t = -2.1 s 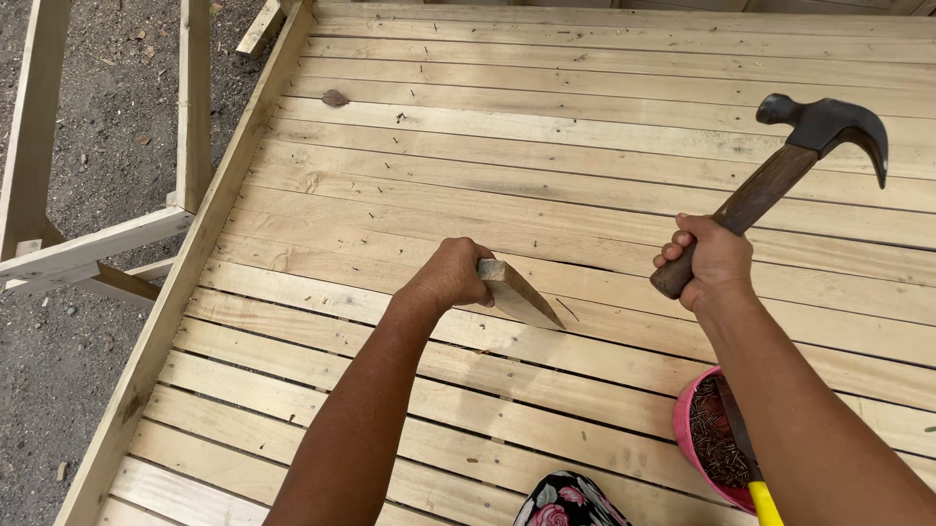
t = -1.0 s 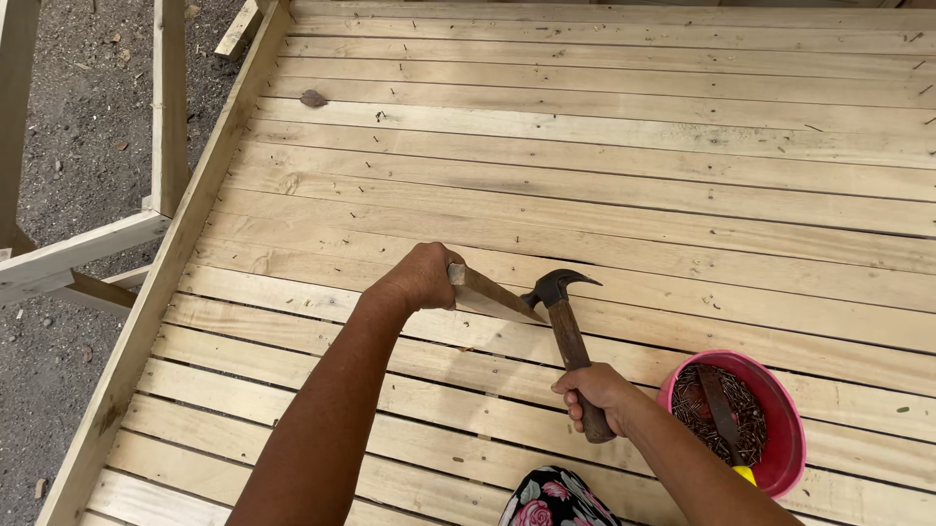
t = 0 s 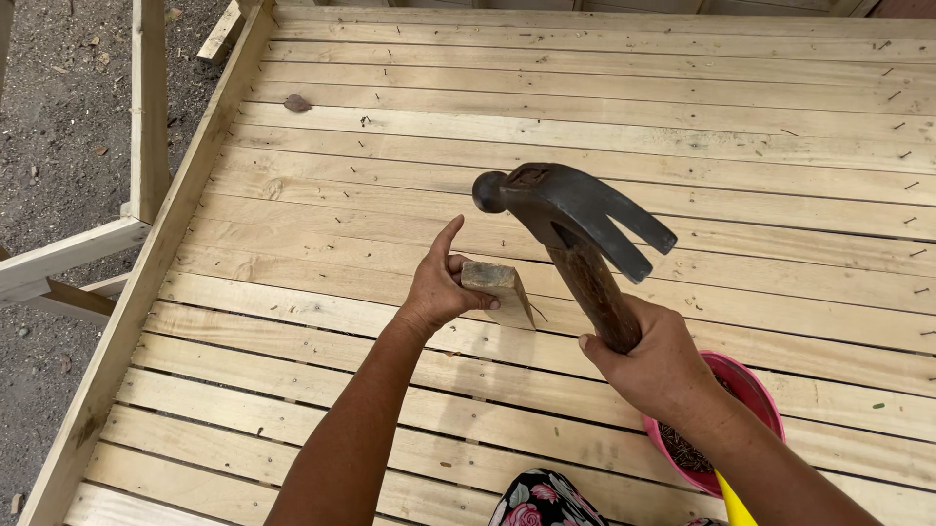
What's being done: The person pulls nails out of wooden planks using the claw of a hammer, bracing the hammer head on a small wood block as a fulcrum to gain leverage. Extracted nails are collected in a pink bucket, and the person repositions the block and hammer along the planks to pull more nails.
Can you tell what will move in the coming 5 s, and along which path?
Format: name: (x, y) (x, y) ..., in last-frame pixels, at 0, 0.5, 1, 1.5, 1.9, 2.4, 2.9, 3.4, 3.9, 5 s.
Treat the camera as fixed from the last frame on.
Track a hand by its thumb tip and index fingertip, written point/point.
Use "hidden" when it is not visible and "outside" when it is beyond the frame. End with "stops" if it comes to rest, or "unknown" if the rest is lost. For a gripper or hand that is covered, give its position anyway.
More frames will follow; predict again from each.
claw hammer with wooden handle: (585, 270) (561, 297) (555, 307) (599, 294) (578, 348) stops
short flat wood block: (503, 294) (502, 294) (497, 298) (497, 306) (505, 315) (501, 331) (498, 351) (504, 297) (507, 276) (510, 336)
left hand: (499, 310)/(461, 219) (499, 313)/(463, 219) (497, 317)/(460, 226) (491, 255)/(487, 254) (486, 263)/(485, 268) (478, 288)/(481, 297) (470, 328)/(476, 339) (489, 227)/(491, 226) (498, 176)/(498, 180) (509, 302)/(490, 313)
right hand: (583, 341)/(599, 340) (575, 358)/(581, 335) (590, 373)/(586, 353) (610, 363)/(620, 347) (579, 395)/(594, 392) (578, 396)/(593, 398) (578, 398)/(592, 399) (581, 397)/(594, 392) (578, 404)/(591, 402) (574, 399)/(589, 397)

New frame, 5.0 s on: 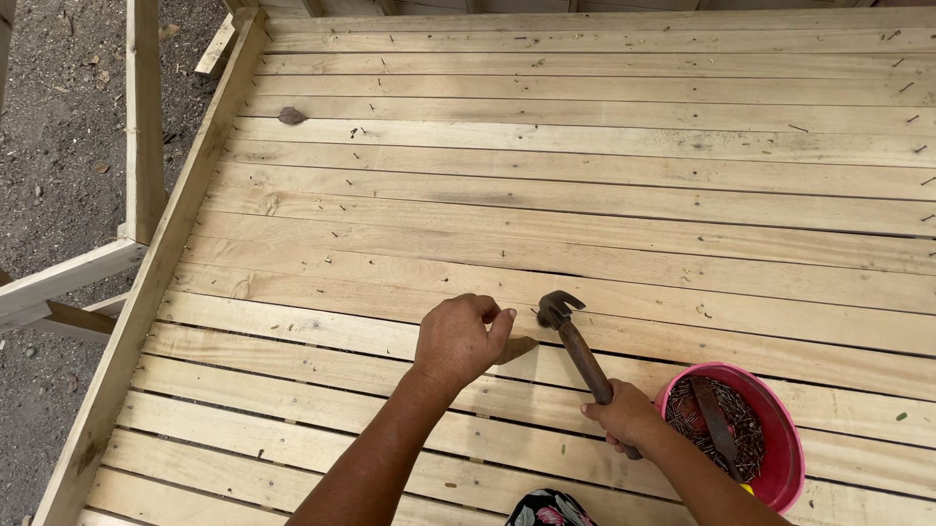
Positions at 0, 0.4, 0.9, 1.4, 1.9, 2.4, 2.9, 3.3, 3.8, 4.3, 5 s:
claw hammer with wooden handle: (582, 358) (585, 360) (590, 358) (577, 327) (594, 361) (586, 363) (593, 367) (590, 369) (577, 353) (587, 367) (589, 367)
short flat wood block: (515, 348) (508, 298) (508, 321) (547, 349) (477, 345) (418, 263) (415, 269) (414, 279) stops
left hand: (512, 314)/(493, 325) (514, 208)/(504, 219) (495, 347)/(492, 316) (625, 396)/(620, 376) (443, 367)/(472, 335) (407, 296)/(407, 255) (419, 345)/(428, 299) (453, 341)/(461, 303) (467, 339)/(473, 311) (480, 368)/(474, 316) (474, 355)/(475, 312)
right hand: (582, 408)/(598, 405) (587, 410)/(601, 404) (585, 406)/(601, 408) (597, 397)/(603, 408) (590, 410)/(604, 408) (591, 413)/(607, 410) (593, 412)/(608, 411) (583, 410)/(603, 409) (567, 395)/(582, 398) (580, 411)/(598, 419) (587, 410)/(605, 417)

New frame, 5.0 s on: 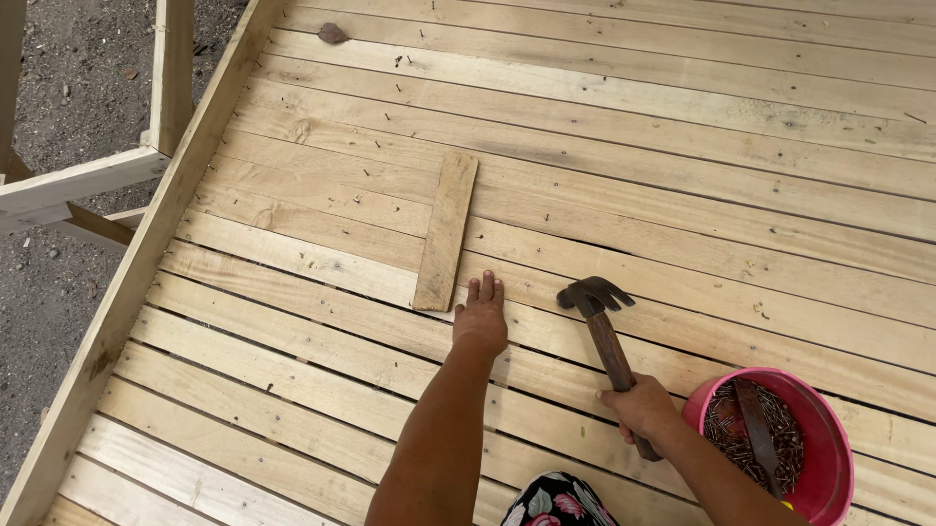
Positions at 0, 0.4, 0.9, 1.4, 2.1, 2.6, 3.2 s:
claw hammer with wooden handle: (608, 351) (601, 347) (599, 353) (602, 350) (620, 340) (618, 353) (638, 351)
short flat wood block: (446, 231) (446, 231) (446, 231) (446, 231) (460, 245) (477, 266) (476, 264)
left hand: (491, 321)/(497, 278) (489, 285)/(497, 244) (495, 292)/(503, 248) (492, 313)/(505, 263) (464, 331)/(424, 280) (470, 352)/(438, 299) (468, 346)/(435, 294)
right hand: (600, 393)/(616, 402) (593, 391)/(607, 395) (591, 395)/(606, 390) (598, 394)/(611, 393) (598, 370)/(611, 384) (599, 396)/(614, 397) (618, 391)/(634, 391)

